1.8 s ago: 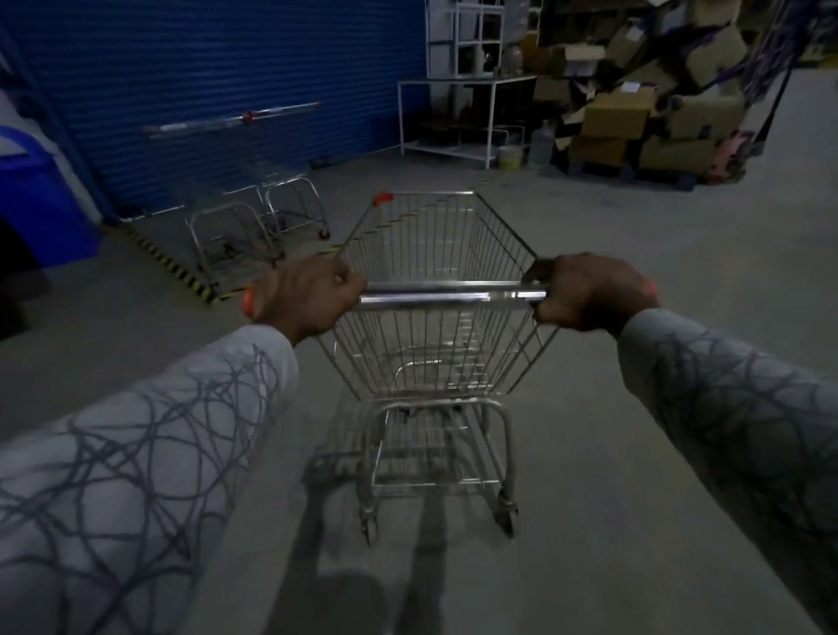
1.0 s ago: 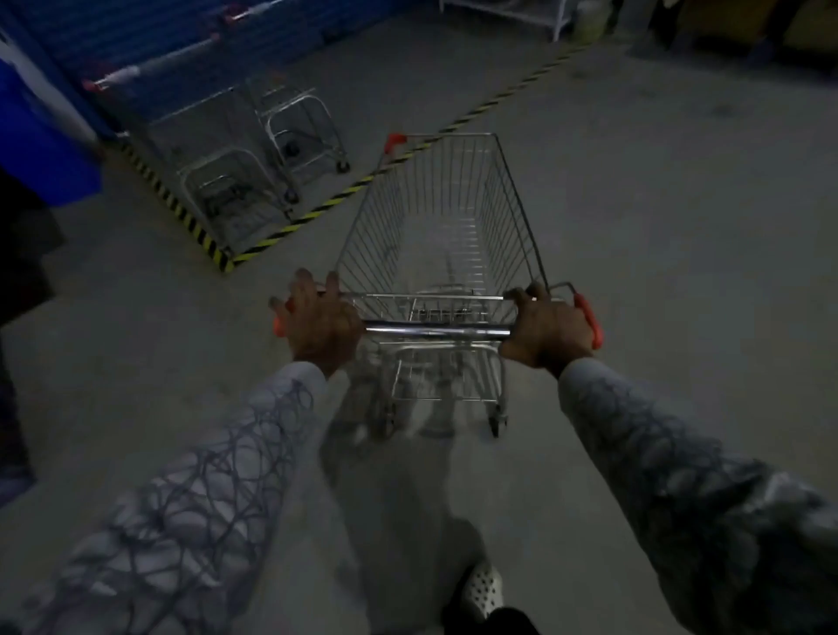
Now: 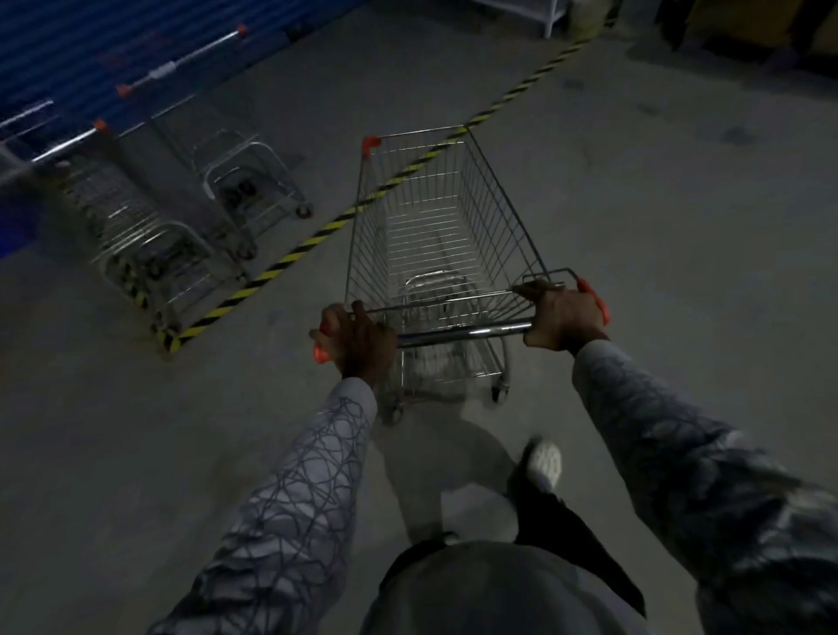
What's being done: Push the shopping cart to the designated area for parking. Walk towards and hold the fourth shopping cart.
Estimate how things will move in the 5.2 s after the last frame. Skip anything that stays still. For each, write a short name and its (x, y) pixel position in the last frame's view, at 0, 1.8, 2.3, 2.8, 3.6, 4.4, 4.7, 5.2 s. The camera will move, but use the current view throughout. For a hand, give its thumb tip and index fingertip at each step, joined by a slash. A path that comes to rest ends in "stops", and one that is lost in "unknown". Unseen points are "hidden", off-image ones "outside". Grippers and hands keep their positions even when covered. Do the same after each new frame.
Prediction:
metal shopping cart with one red front corner: (435, 255) (385, 34) (356, 20) (304, 11) outside stops
left hand: (380, 331)/(358, 315) (396, 39)/(384, 47) (369, 11)/(361, 19) (299, 3)/(282, 7) (296, 2)/outside outside outside outside
right hand: (528, 334)/(514, 288) (456, 23)/(437, 9) (419, 8)/outside outside outside outside outside outside

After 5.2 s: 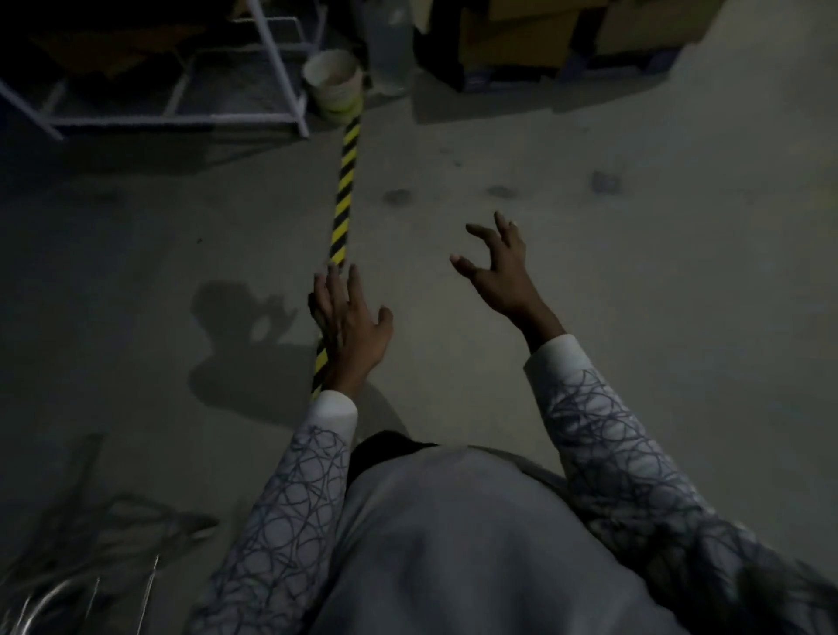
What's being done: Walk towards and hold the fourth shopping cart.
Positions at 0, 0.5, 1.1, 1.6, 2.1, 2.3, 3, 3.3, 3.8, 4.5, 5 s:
left hand: (384, 311)/(353, 271) (625, 160)/(617, 143) outside outside outside outside outside outside outside outside outside
right hand: (454, 258)/(468, 231) (639, 229)/(646, 224) (820, 242)/(809, 248) outside outside outside outside outside outside unknown

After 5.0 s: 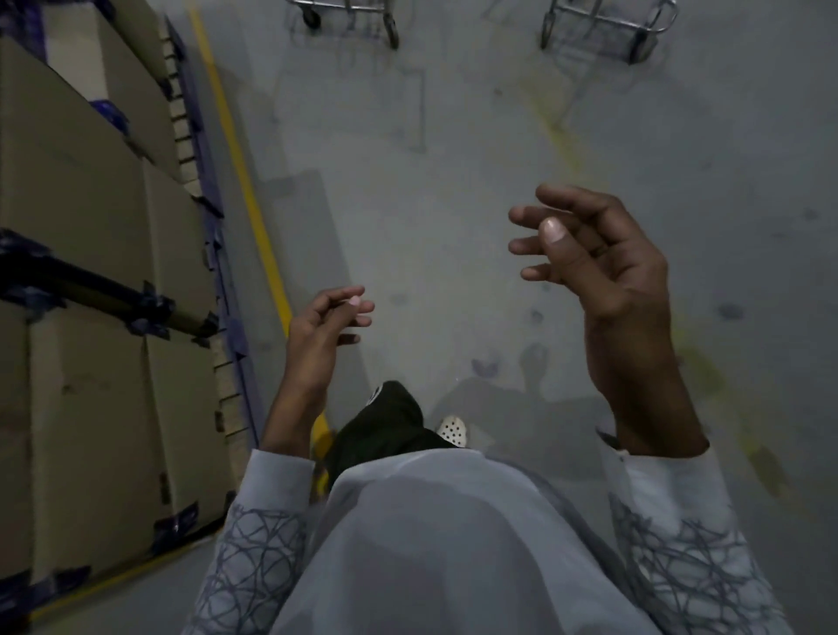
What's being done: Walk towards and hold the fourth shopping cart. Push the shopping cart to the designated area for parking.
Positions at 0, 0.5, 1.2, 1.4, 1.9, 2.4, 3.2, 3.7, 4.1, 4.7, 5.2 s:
metal shopping cart with two red front corners and white handle label: (609, 24) (609, 24) (609, 24) (609, 24) (609, 24) (609, 24) (609, 24) (609, 24) outside outside outside
left hand: (353, 300)/(360, 292) outside outside outside outside outside outside outside outside outside outside
right hand: (550, 231)/(545, 202) (495, 74)/(496, 66) outside outside outside outside outside outside outside outside outside

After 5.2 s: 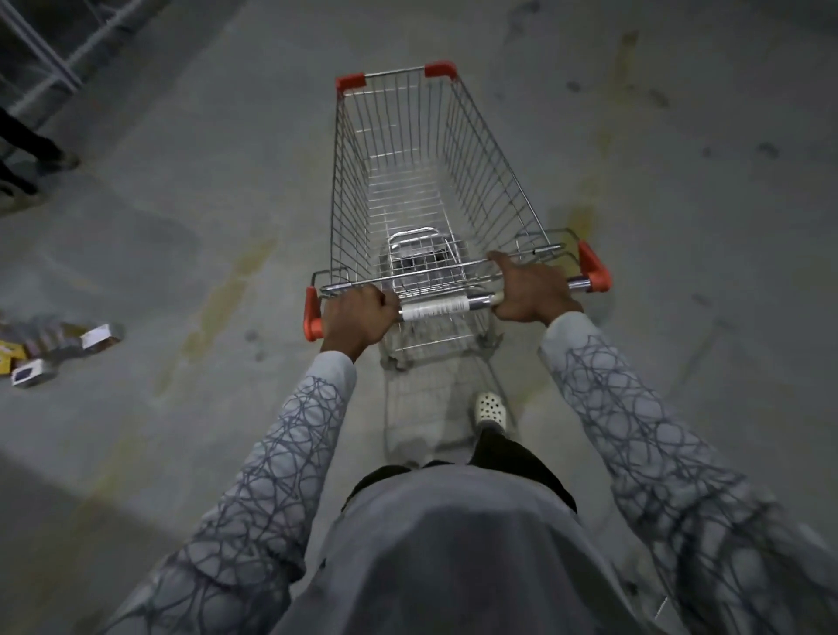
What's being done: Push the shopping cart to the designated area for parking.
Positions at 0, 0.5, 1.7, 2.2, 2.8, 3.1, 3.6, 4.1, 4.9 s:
metal shopping cart with two red front corners and white handle label: (422, 216) (417, 192) (432, 132) (430, 117) (430, 99) (443, 84) (477, 53) (515, 16) outside
left hand: (391, 289)/(376, 309) (353, 256)/(338, 273) (257, 99)/(249, 119) (222, 28)/(220, 53) outside outside outside outside outside
right hand: (494, 308)/(491, 251) (454, 278)/(458, 229) (307, 144)/(332, 129) (262, 89)/(287, 81) (231, 15)/(252, 16) outside outside outside outside

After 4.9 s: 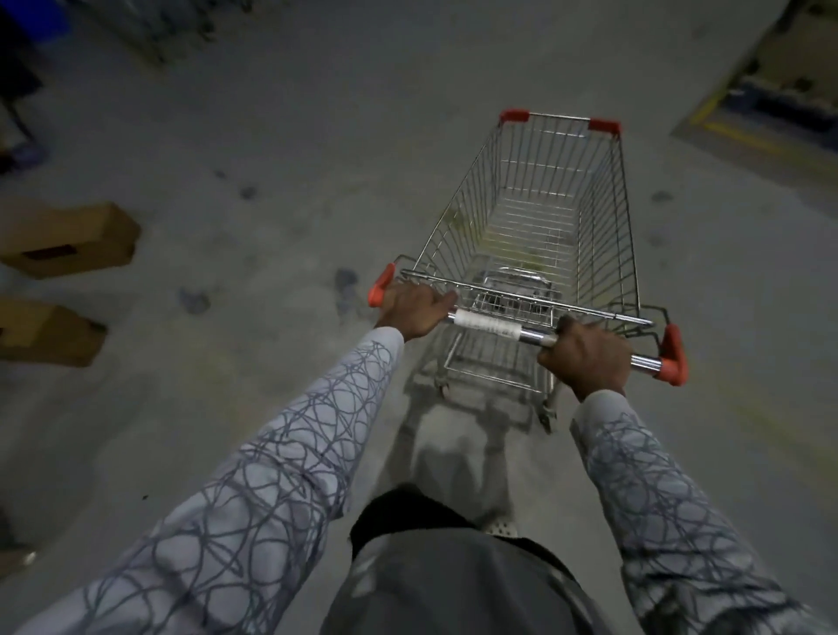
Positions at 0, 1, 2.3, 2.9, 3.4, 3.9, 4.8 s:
metal shopping cart with two red front corners and white handle label: (530, 242) (361, 49) outside outside outside outside outside
left hand: (455, 291)/(431, 321) (337, 97)/(327, 126) outside/(277, 5) outside outside outside outside
right hand: (543, 349)/(564, 339) (401, 105)/(411, 97) outside outside outside outside outside

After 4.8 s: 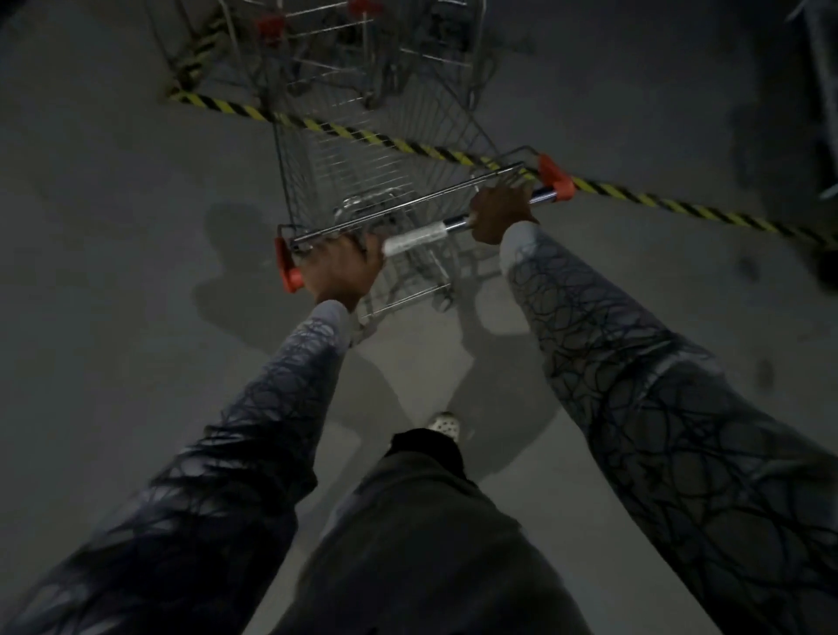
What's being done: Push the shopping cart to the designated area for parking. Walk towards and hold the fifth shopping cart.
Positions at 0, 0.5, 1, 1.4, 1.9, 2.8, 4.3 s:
metal shopping cart with two red front corners and white handle label: (373, 157) (536, 59) outside outside outside outside outside
left hand: (375, 242)/(350, 253) (528, 151)/(504, 157) (611, 84)/(590, 107) (625, 22)/(610, 51) outside outside outside
right hand: (481, 226)/(485, 210) (597, 138)/(601, 124) (672, 81)/(671, 72) (702, 42)/(702, 38) outside outside outside

